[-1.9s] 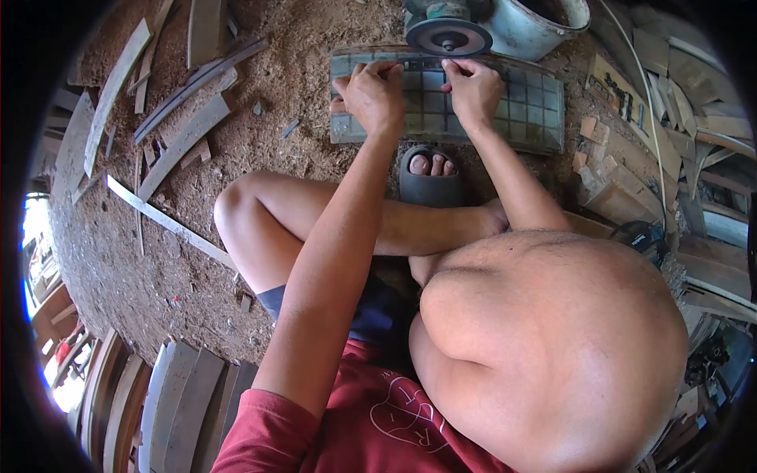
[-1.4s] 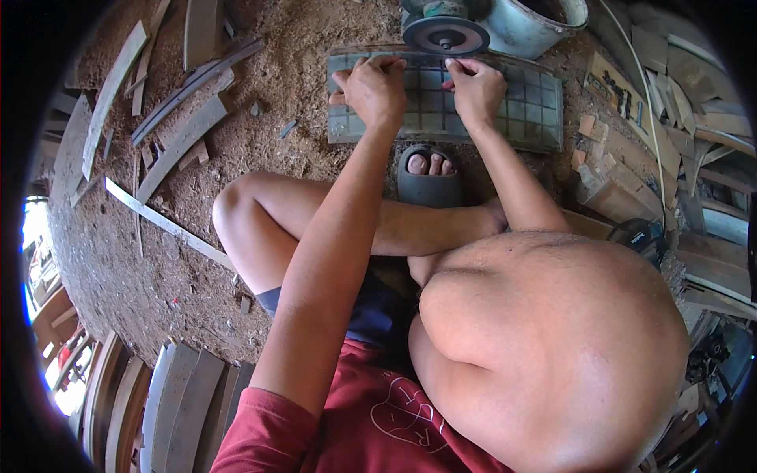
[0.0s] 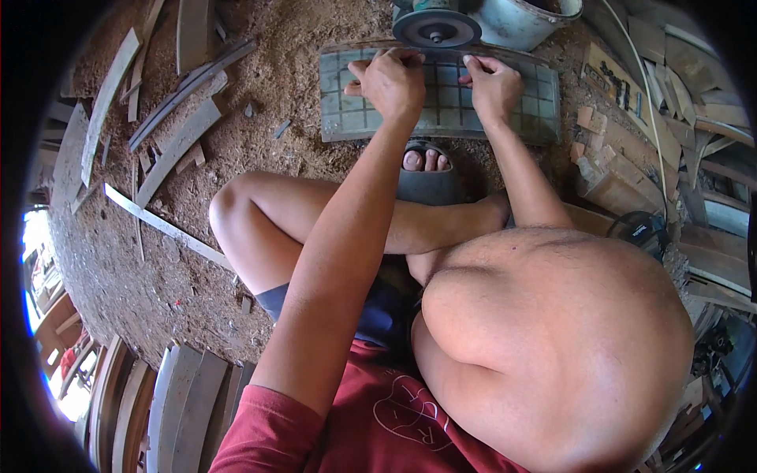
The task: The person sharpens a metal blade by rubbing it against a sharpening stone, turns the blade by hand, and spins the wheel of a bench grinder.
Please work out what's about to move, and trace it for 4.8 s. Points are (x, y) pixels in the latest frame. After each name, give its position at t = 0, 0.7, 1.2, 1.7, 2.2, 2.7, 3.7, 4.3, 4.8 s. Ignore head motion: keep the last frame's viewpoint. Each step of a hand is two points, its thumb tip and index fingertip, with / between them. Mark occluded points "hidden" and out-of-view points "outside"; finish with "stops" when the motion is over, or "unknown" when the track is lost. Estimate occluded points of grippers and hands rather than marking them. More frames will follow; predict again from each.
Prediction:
slotted metal planer blade: (442, 58) (457, 59) (442, 57) (430, 56) (423, 55) (416, 55) (392, 55) (312, 86) (318, 110)
left hand: (413, 58)/(414, 57) (430, 59)/(427, 58) (415, 59)/(412, 57) (401, 57)/(400, 55) (393, 59)/(393, 56) (394, 56)/(386, 52) (371, 57)/(361, 54) (286, 65)/(313, 37) (289, 82)/(324, 49)
right hand: (468, 56)/(468, 60) (480, 59)/(481, 63) (467, 57)/(467, 59) (455, 55)/(457, 58) (448, 53)/(449, 58) (441, 52)/(442, 58) (419, 53)/(423, 59) (322, 129)/(326, 120) (325, 169)/(329, 165)

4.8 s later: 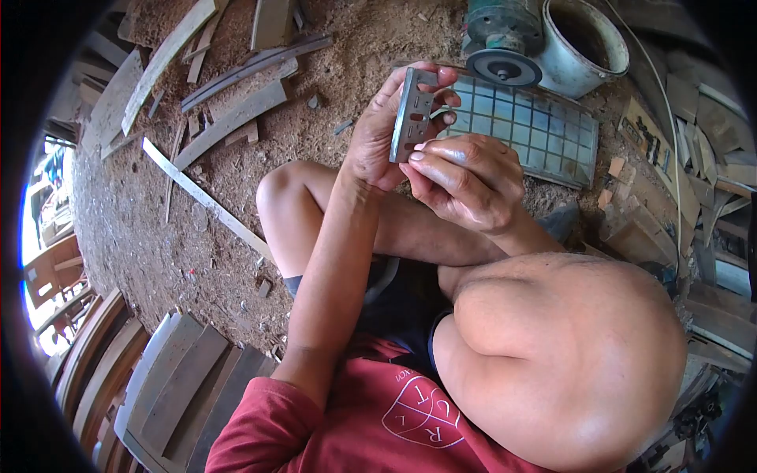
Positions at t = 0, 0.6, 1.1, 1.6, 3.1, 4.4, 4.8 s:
slotted metal planer blade: (414, 115) (409, 122) (409, 122) (412, 122) (437, 103) (459, 105) (458, 106)
left hand: (391, 84)/(424, 64) (383, 96)/(417, 66) (385, 95)/(417, 67) (390, 96)/(419, 68) (416, 88)/(427, 98) (440, 102)/(421, 100) (437, 100)/(422, 100)
right hand: (408, 167)/(420, 163) (409, 177)/(414, 168) (411, 176)/(417, 168) (411, 174)/(421, 168) (439, 125)/(460, 129) (491, 86)/(496, 113) (485, 90)/(494, 112)

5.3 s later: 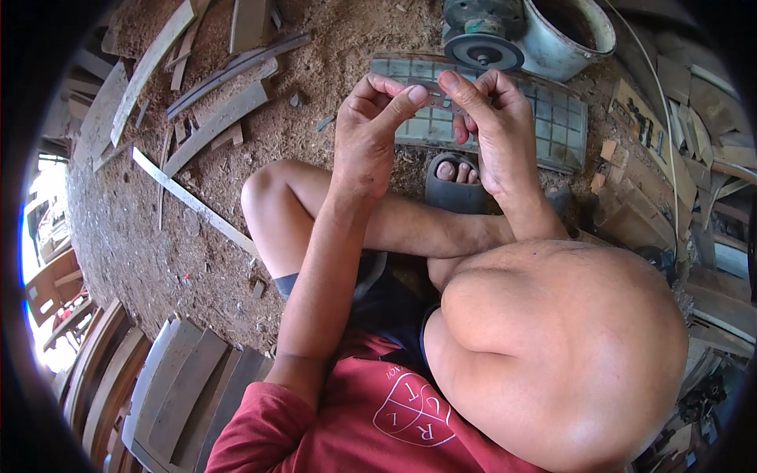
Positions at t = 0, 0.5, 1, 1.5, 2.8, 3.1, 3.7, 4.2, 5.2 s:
slotted metal planer blade: (434, 96) (432, 96) (428, 95) (419, 100) (392, 113) (400, 109) (523, 22) outside (455, 76)
left hand: (419, 94)/(402, 92) (414, 93)/(400, 92) (403, 93)/(397, 92) (393, 85)/(399, 86) (372, 96)/(405, 75) (386, 91)/(410, 71) (409, 92)/(419, 84) (430, 104)/(440, 100) (441, 75)/(434, 71)
right hand: (447, 80)/(473, 99) (444, 84)/(474, 97) (453, 82)/(474, 91) (428, 136)/(446, 115) (420, 169)/(433, 146) (422, 158)/(433, 130) (565, 18)/(571, 19) (574, 2)/(568, 2) (472, 79)/(476, 81)

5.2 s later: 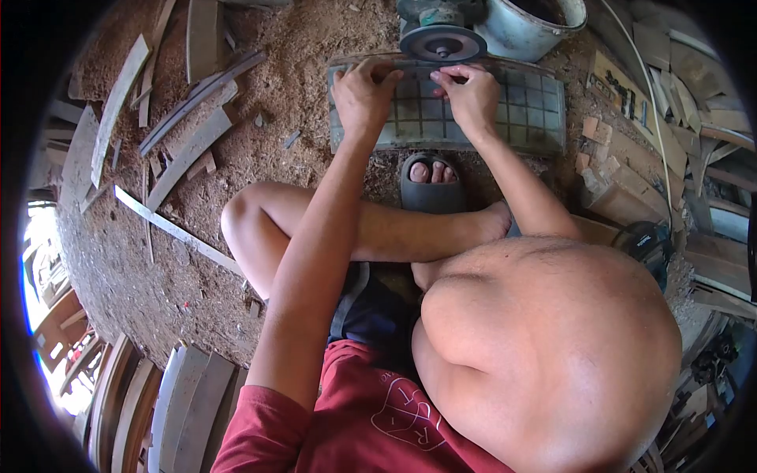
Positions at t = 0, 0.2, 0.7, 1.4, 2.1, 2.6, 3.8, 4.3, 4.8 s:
slotted metal planer blade: (416, 72) (414, 72) (410, 72) (412, 69) (420, 68) (426, 69) (451, 71) (428, 109) (433, 109)
white plastic bucket: (532, 26) (532, 26) (532, 26) (532, 26) (532, 26) (532, 26) (532, 26) (538, 5) outside
left hand: (401, 74)/(393, 69) (394, 77)/(383, 74) (388, 75)/(376, 73) (389, 70)/(381, 70) (395, 68)/(386, 66) (401, 69)/(392, 66) (424, 72)/(417, 68) (405, 99)/(390, 99) (373, 65)/(358, 76)
right hand: (435, 73)/(440, 74) (434, 73)/(436, 74) (432, 67)/(436, 72) (436, 67)/(439, 72) (442, 67)/(445, 72) (449, 66)/(450, 72) (474, 71)/(474, 74) (508, 42)/(569, 39) (545, 27)/(573, 5)

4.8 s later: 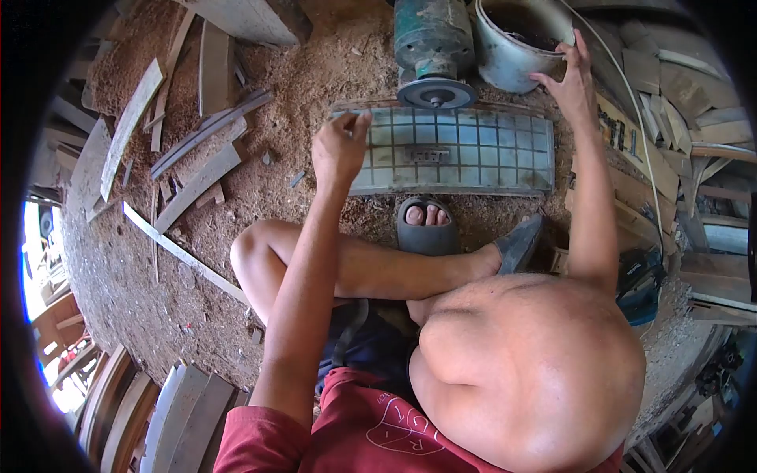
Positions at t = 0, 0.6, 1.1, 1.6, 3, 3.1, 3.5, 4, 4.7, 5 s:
green bench grinder with wheel: (433, 45) (433, 52) (432, 56) (436, 69) (437, 66) (439, 66) (430, 60) (434, 64) (427, 62) (428, 61)
left hand: (372, 115)/(359, 123) (442, 5)/(396, 30) (435, 2)/(386, 25) (430, 12)/(380, 31) (430, 20)/(376, 39) (432, 20)/(376, 40) (422, 11)/(386, 32) (413, 20)/(376, 37) (408, 20)/(382, 35) (407, 14)/(386, 30)
right hand: (533, 69)/(560, 45) (436, 36)/(455, 33) (431, 20)/(456, 12) (432, 29)/(457, 10) (433, 32)/(451, 5) (434, 33)/(446, 3) (423, 23)/(443, 1) (428, 24)/(444, 3) (425, 28)/(453, 10) (442, 28)/(467, 18)

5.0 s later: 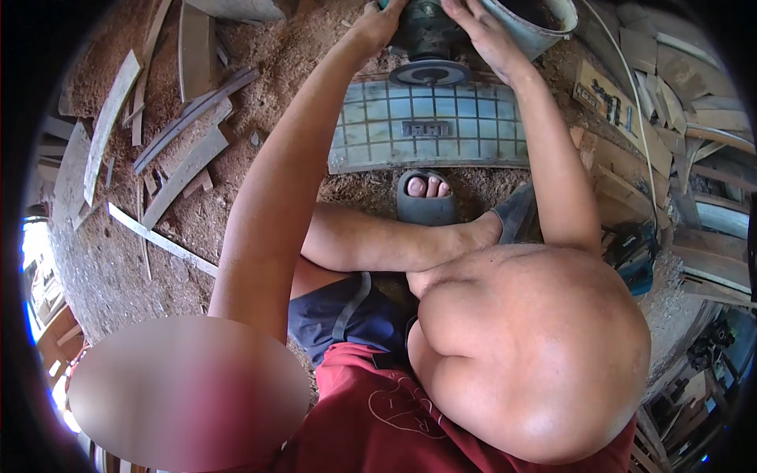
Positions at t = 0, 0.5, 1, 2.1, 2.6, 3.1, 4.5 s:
left hand: outside/(379, 1) outside/(367, 3) outside outside/(353, 17) outside outside/(365, 6) outside/(383, 6)
right hand: outside (453, 127)/(457, 117) (410, 18)/outside (414, 13)/outside (413, 13)/outside (425, 7)/outside (466, 115)/(474, 104)

